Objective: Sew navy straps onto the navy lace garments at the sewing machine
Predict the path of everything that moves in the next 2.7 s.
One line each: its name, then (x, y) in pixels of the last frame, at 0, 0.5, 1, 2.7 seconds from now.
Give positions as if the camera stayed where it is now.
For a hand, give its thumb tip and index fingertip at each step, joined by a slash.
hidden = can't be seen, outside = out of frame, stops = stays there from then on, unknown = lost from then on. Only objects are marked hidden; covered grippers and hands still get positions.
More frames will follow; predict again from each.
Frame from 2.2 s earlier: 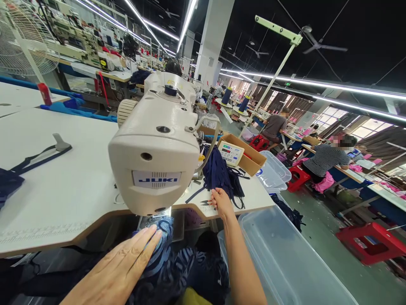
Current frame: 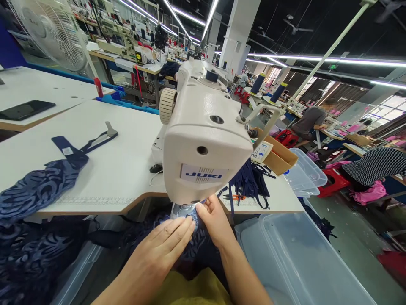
navy lace garment: (194, 239) (197, 236) (200, 226) (197, 233)
left hand: (176, 244)/(195, 231) (184, 238)/(198, 226) (191, 229)/(197, 215) (193, 231)/(195, 216)
right hand: (197, 205)/(199, 198) (200, 205)/(199, 200) (196, 195)/(188, 192) (194, 194)/(186, 182)

